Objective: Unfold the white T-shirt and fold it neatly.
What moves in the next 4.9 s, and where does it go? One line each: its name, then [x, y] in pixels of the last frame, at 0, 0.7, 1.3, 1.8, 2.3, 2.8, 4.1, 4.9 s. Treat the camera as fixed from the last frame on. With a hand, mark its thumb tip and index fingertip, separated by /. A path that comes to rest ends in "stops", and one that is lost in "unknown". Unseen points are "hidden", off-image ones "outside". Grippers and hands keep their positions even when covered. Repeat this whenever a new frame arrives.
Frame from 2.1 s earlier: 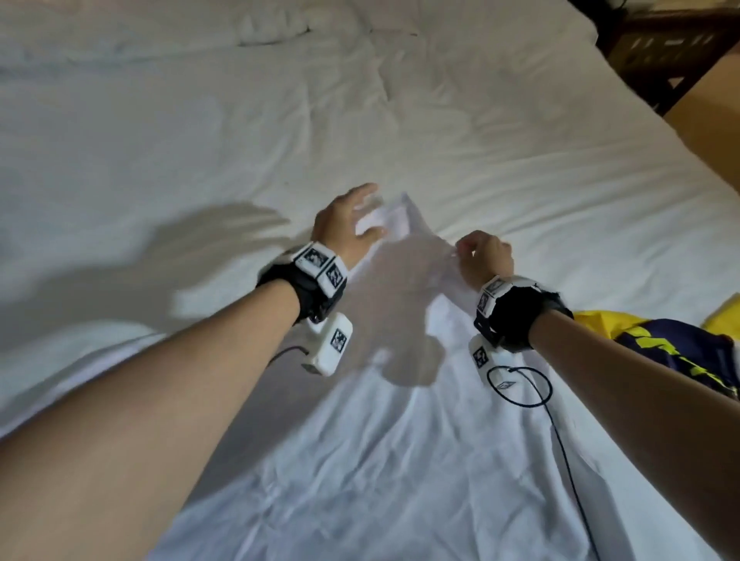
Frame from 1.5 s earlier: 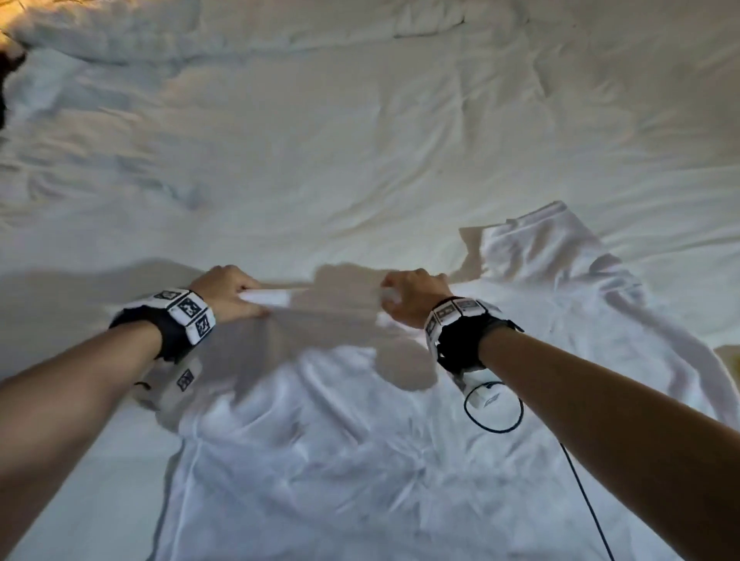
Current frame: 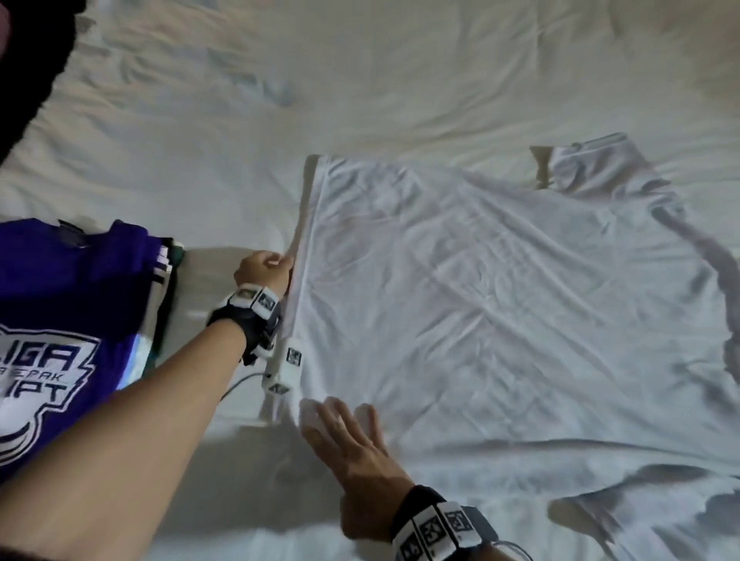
white T-shirt with colorful print: [503, 324] [508, 322] [521, 348] [549, 345] [566, 348] [549, 349] [547, 309] [493, 317]
left hand: [291, 256]/[285, 262] [269, 421]/[258, 425] [562, 528]/[556, 491] outside outside [671, 451]/[625, 434] [562, 157]/[535, 166] [560, 222]/[535, 194]
right hand: [354, 488]/[309, 411] [426, 555]/[383, 465] outside outside outside [710, 474]/[725, 429] [644, 182]/[666, 164] [579, 239]/[589, 208]

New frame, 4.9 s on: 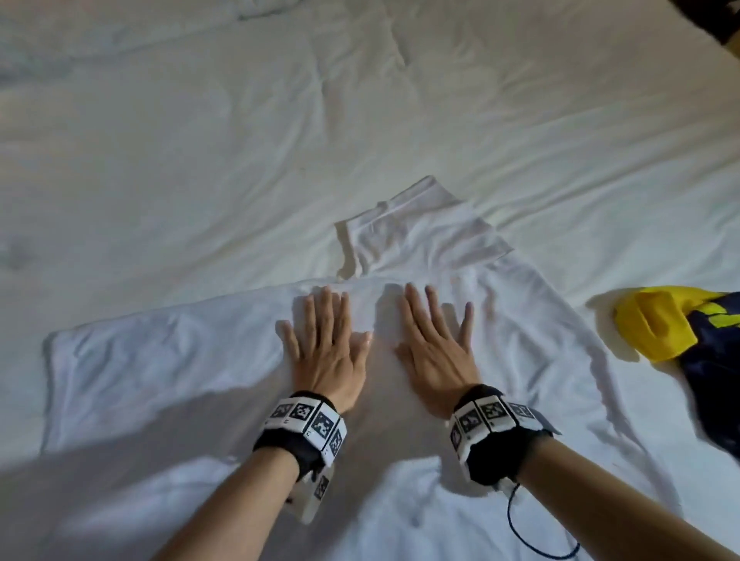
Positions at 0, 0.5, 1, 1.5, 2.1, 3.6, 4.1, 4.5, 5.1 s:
white T-shirt with colorful print: [347, 434] [347, 434] [347, 434] [347, 434] [319, 463] [356, 392] [361, 398] [358, 406] [320, 404]
left hand: [367, 334]/[340, 296] [178, 365]/[146, 330] outside outside outside outside outside outside outside
right hand: [401, 343]/[404, 297] [361, 387]/[366, 338] outside/[409, 551] outside outside outside/[262, 558] [276, 555]/[284, 541] [265, 554]/[269, 507] outside/[476, 499]

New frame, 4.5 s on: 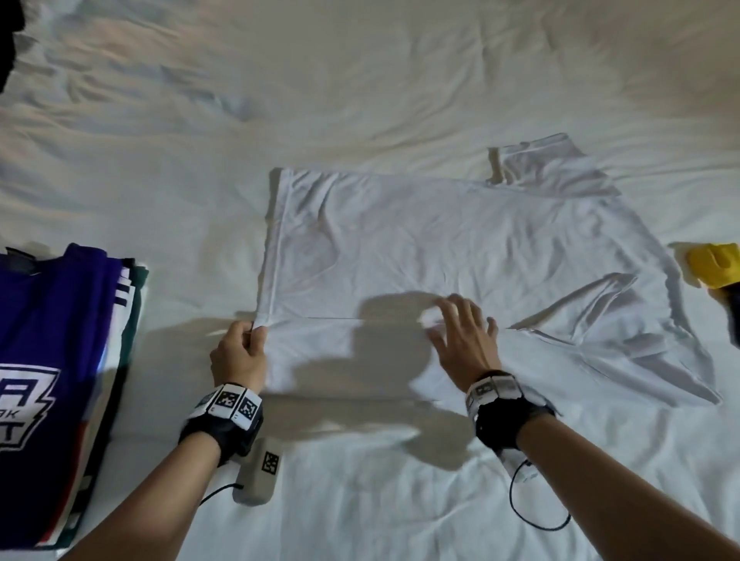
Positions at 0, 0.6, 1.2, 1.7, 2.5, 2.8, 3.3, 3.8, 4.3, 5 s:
white T-shirt with colorful print: [468, 289] [433, 286] [433, 286] [459, 279] [481, 274] [490, 284] [509, 288] [505, 278] [505, 278] [539, 280]
left hand: [257, 330]/[253, 334] [382, 374]/[357, 346] [565, 360]/[542, 319] [550, 321]/[549, 301] [560, 283]/[543, 290] [522, 315]/[510, 305] [389, 319]/[383, 317] [340, 336]/[325, 297] [509, 356]/[493, 319] [540, 303]/[521, 299]
right hand: [431, 331]/[433, 308] [561, 369]/[577, 336] [604, 374]/[608, 332] [674, 359]/[676, 340] [648, 304]/[647, 305] [596, 333]/[600, 306] [489, 316]/[481, 314] [457, 345]/[464, 311] [568, 340]/[581, 308] [682, 388]/[689, 380]

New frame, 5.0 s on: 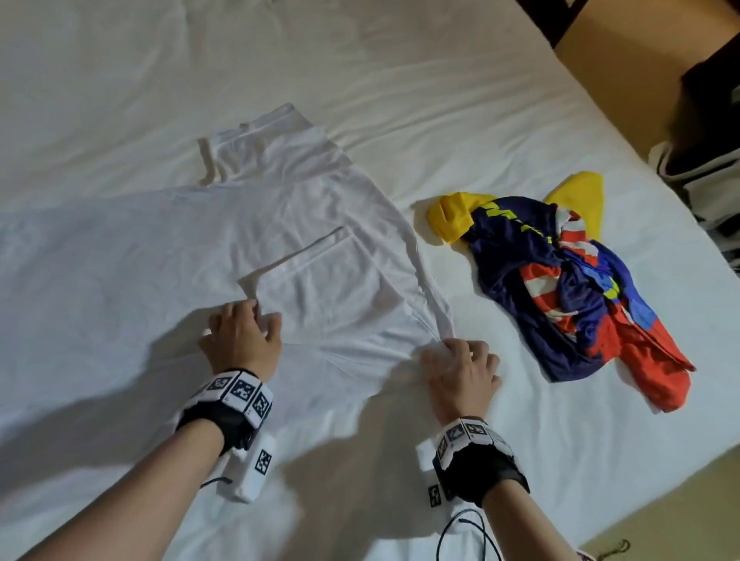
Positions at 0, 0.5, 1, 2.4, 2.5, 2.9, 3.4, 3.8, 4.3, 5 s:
white T-shirt with colorful print: [208, 312] [208, 312] [173, 323] [173, 314] [173, 314] [194, 316] [176, 342] [199, 359] [207, 359] [200, 353]
left hand: [274, 316]/[259, 315] [277, 293]/[267, 308] [270, 307]/[272, 298] [171, 195]/[174, 184] [157, 196]/[170, 177] [165, 198]/[169, 192] [176, 294]/[184, 286] [209, 330]/[219, 322] [285, 352]/[290, 346] [274, 296]/[257, 284]
right hand: [430, 359]/[441, 345] [381, 295]/[390, 275] [363, 269]/[364, 260] [261, 160]/[243, 134] [255, 148]/[233, 123] [277, 131]/[274, 134] [356, 301]/[355, 285] [358, 325]/[350, 323] [353, 334]/[348, 334] [360, 272]/[369, 254]

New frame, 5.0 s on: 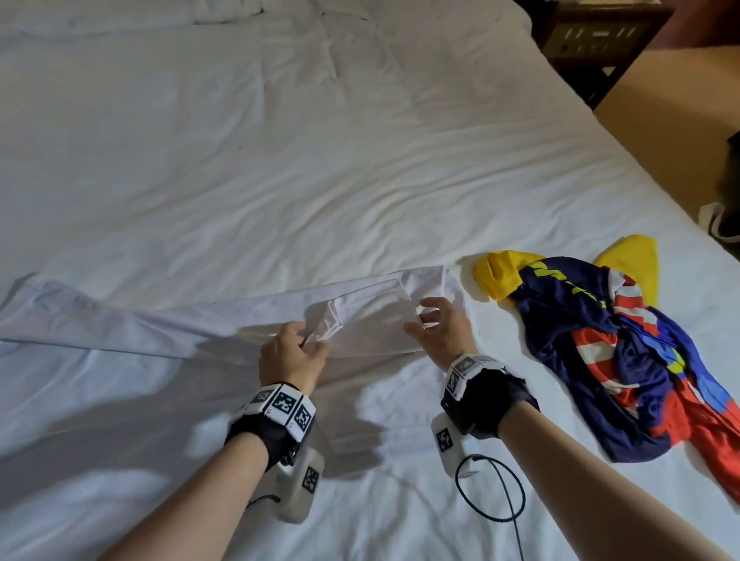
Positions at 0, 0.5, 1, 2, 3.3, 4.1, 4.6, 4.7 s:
white T-shirt with colorful print: [249, 393] [236, 390] [254, 392] [208, 403] [233, 397] stops
left hand: [323, 342]/[307, 329] [287, 333]/[286, 332] [91, 332]/[106, 310] outside [310, 406]/[316, 364] [340, 358]/[331, 324] [68, 394]/[42, 367] [30, 384]/[8, 363]
right hand: [407, 324]/[416, 306] [404, 337]/[404, 307] [201, 367]/[199, 338] [218, 396]/[207, 390] [396, 385]/[379, 345] [352, 362]/[359, 320] [142, 498]/[176, 433] [71, 546]/[109, 460]

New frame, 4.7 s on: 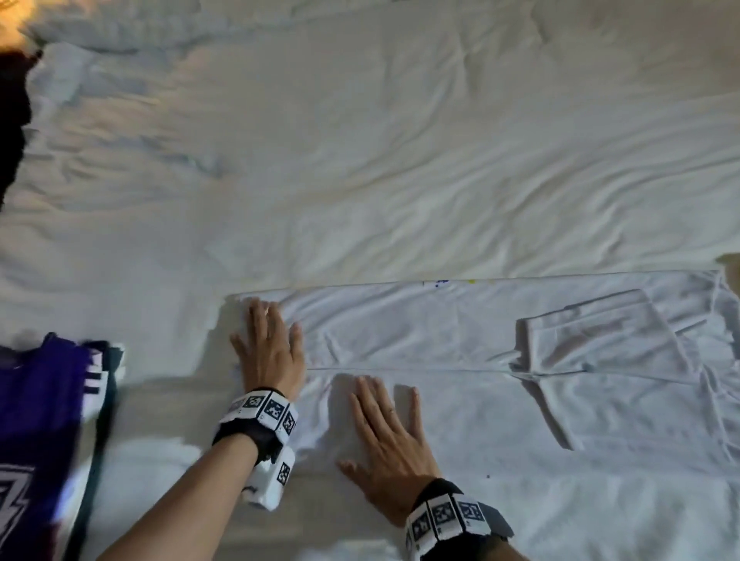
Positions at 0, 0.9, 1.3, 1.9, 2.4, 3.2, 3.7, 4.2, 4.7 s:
white T-shirt with colorful print: [491, 370] [526, 376] [592, 381] [630, 388] [611, 382] [498, 416] [513, 474] [496, 459] [500, 461]
left hand: [295, 325]/[275, 305] [359, 312]/[358, 303] [579, 271]/[558, 269] [728, 273]/[689, 278] [611, 283]/[590, 289] [384, 439]/[372, 461] [483, 462]/[483, 410] [433, 363]/[415, 378] [449, 336]/[425, 339]
right hand: [338, 468]/[353, 402] [390, 412]/[406, 441] [609, 437]/[588, 435] outside outside [559, 530]/[557, 545] [493, 504]/[502, 441] [584, 414]/[624, 393] [571, 348]/[582, 365]

